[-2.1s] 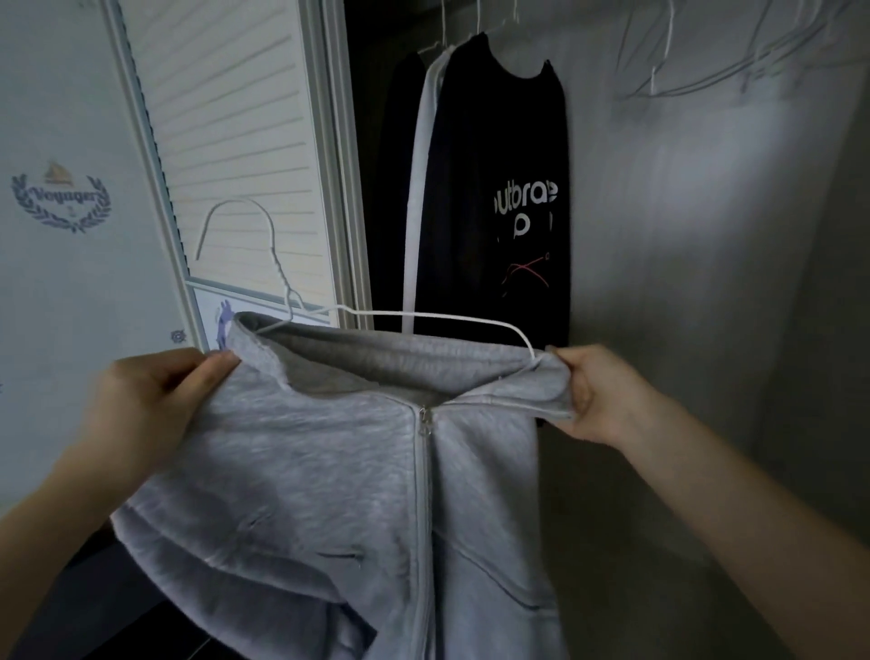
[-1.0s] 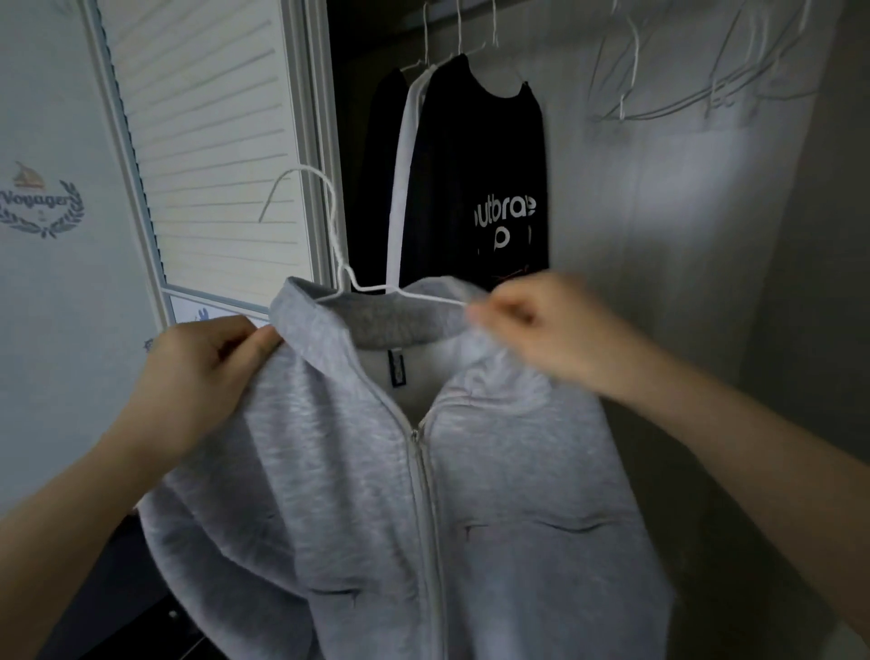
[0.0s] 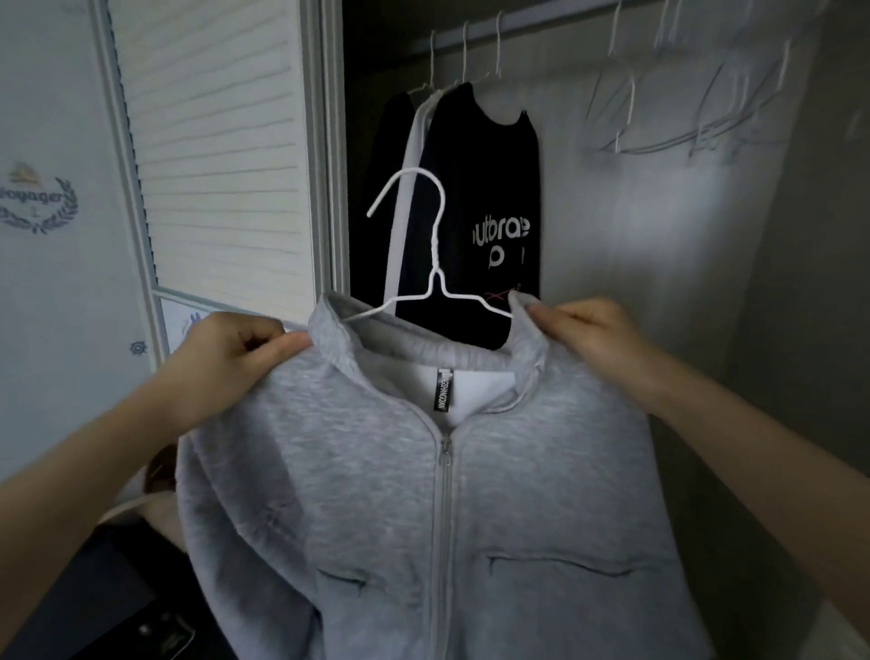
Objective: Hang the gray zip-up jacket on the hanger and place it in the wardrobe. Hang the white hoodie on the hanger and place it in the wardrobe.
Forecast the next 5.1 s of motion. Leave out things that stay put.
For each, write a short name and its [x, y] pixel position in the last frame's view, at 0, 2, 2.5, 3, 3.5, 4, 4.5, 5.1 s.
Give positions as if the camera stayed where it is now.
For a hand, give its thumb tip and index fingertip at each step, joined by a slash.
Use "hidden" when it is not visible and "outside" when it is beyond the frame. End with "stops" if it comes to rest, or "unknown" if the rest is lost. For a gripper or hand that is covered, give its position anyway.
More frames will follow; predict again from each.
gray zip-up jacket: [435, 504] [474, 265] [502, 200] [530, 194] [527, 220] [471, 279] [455, 280] hidden
white wire hanger: [436, 279] hidden outside [539, 37] [530, 57] [510, 51] hidden hidden
left hand: [303, 333]/[270, 371] [475, 219]/[482, 226] [480, 139]/[480, 96] [529, 193]/[506, 169] [502, 236]/[511, 210] [453, 288]/[440, 293] [248, 490]/[251, 473] unknown

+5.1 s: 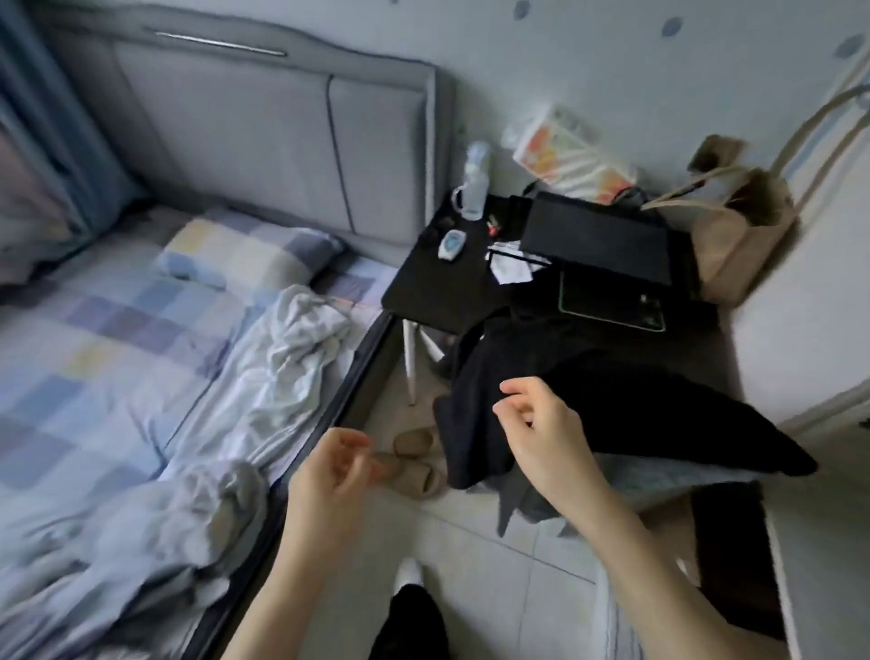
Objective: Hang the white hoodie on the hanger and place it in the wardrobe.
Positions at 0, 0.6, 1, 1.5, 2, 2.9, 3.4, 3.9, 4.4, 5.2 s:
white hoodie with blue lettering: [272, 381] [272, 381] [272, 381] [272, 381] [274, 378] [259, 357] [231, 353] [194, 354] [169, 383] [344, 361]
left hand: [370, 458]/[378, 447] [62, 572]/[68, 561] [133, 465]/[133, 463] [223, 429]/[221, 429] [237, 447]/[229, 436] [201, 359]/[208, 370] [175, 335]/[187, 342] [81, 319]/[60, 308] [69, 317]/[14, 232] [254, 318]/[238, 405]
right hand: [502, 402]/[498, 387] [192, 451]/[197, 439] [223, 390]/[228, 387] [250, 375]/[256, 378] [259, 407]/[256, 411] [243, 359]/[230, 348] [222, 324]/[212, 329] [122, 263]/[133, 265] [19, 151]/[14, 163] outside/[135, 19]

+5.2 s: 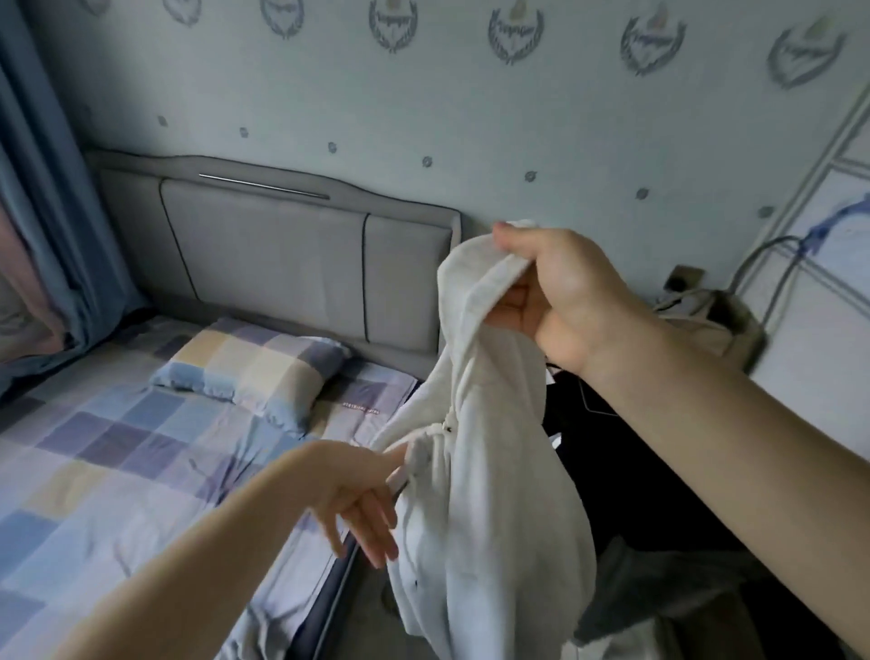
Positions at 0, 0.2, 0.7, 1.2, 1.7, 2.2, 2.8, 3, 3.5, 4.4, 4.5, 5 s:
white hoodie with blue lettering: [489, 476] [506, 476] [524, 513] [720, 627] outside outside outside outside outside outside outside outside
left hand: [412, 440]/[392, 529] [454, 449]/[458, 464] [535, 349]/[561, 340] [863, 411]/outside outside/[860, 517] outside outside outside outside outside outside outside
right hand: [479, 229]/[478, 244] [507, 232]/[504, 239] [700, 480]/[685, 487] outside outside outside outside unknown

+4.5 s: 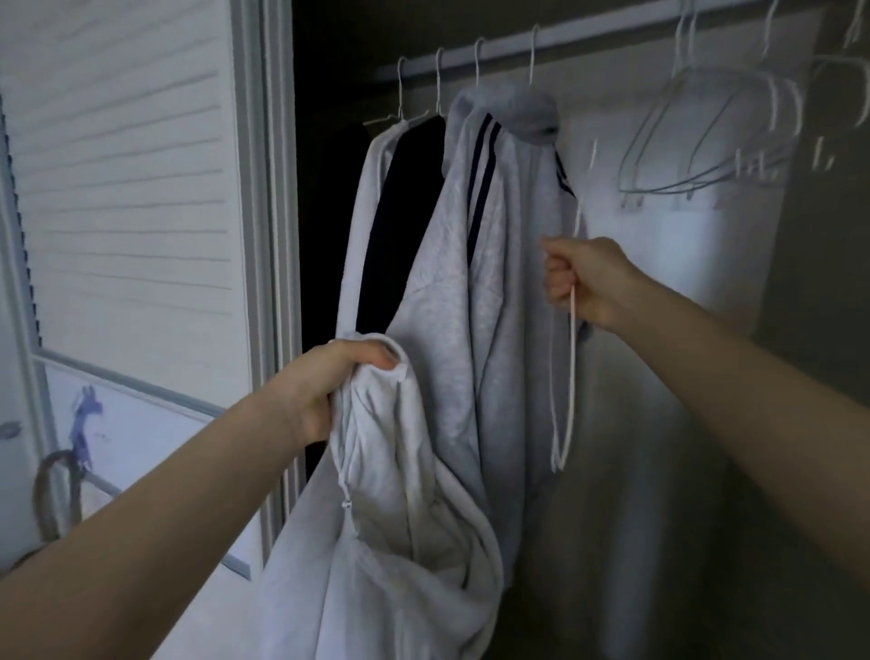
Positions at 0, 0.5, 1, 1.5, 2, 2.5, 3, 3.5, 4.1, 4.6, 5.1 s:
white hoodie with blue lettering: [387, 531] [379, 644] outside outside hidden hidden outside outside outside outside outside
white wire hanger: [574, 259] [617, 468] outside outside outside outside outside outside outside outside outside
left hand: [397, 372]/[401, 370] [397, 443]/[378, 450] [398, 483]/[386, 489] outside outside outside outside outside outside outside outside
right hand: [537, 240]/[566, 247] [580, 447]/[576, 476] outside outside outside outside outside outside outside outside outside

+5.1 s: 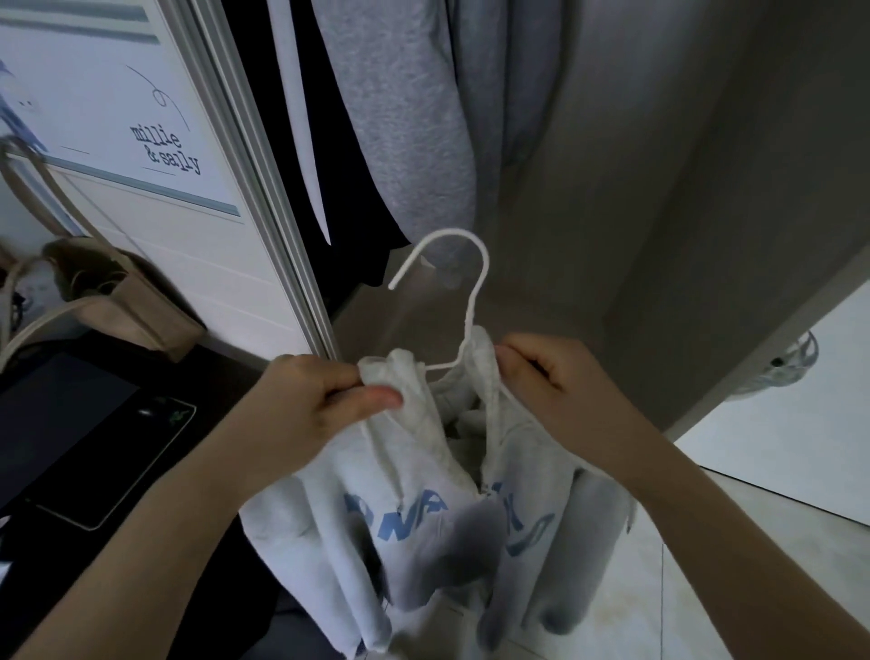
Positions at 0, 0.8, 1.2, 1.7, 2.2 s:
white hoodie with blue lettering: [435, 517] [439, 433] [464, 240] outside outside
white wire hanger: [465, 348] [469, 227] outside hidden hidden
left hand: [394, 398]/[360, 428] [311, 298]/[248, 339] outside/[276, 19] outside outside
right hand: [491, 351]/[516, 391] [584, 279]/[596, 326] outside/[655, 46] unknown

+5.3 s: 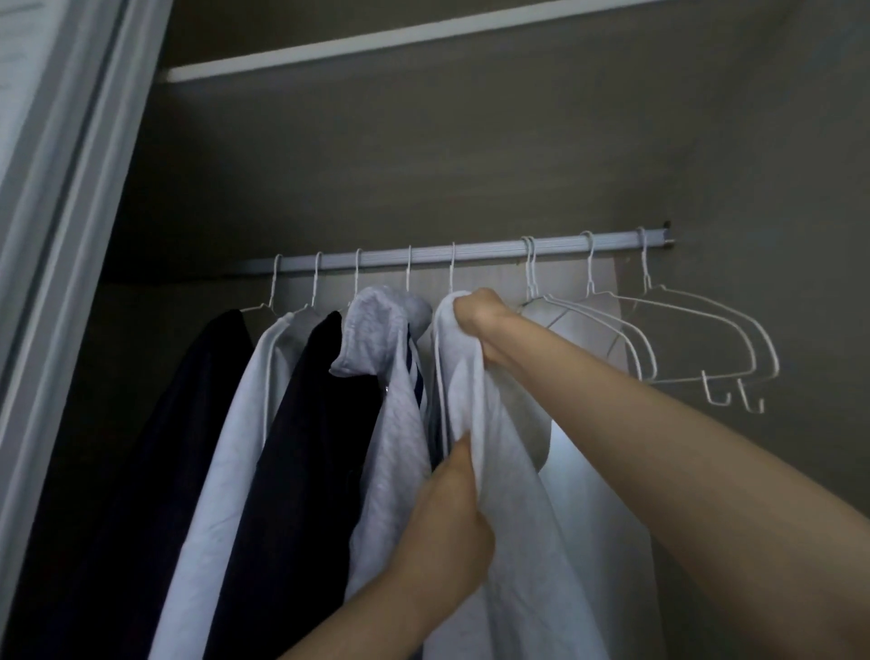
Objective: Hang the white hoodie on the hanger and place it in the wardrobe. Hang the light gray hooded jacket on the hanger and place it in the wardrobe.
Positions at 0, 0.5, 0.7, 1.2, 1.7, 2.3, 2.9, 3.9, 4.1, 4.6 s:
white hoodie with blue lettering: [510, 517] [523, 597] outside outside outside hidden hidden hidden hidden hidden
white wire hanger: [451, 283] [442, 300] [442, 298] hidden hidden hidden hidden hidden hidden hidden
left hand: [468, 499]/[475, 420] [452, 594]/[456, 499] [440, 657]/[486, 602] outside unknown
right hand: [461, 309]/[459, 311] [441, 353]/[445, 344] [453, 420]/[474, 372] outside unknown

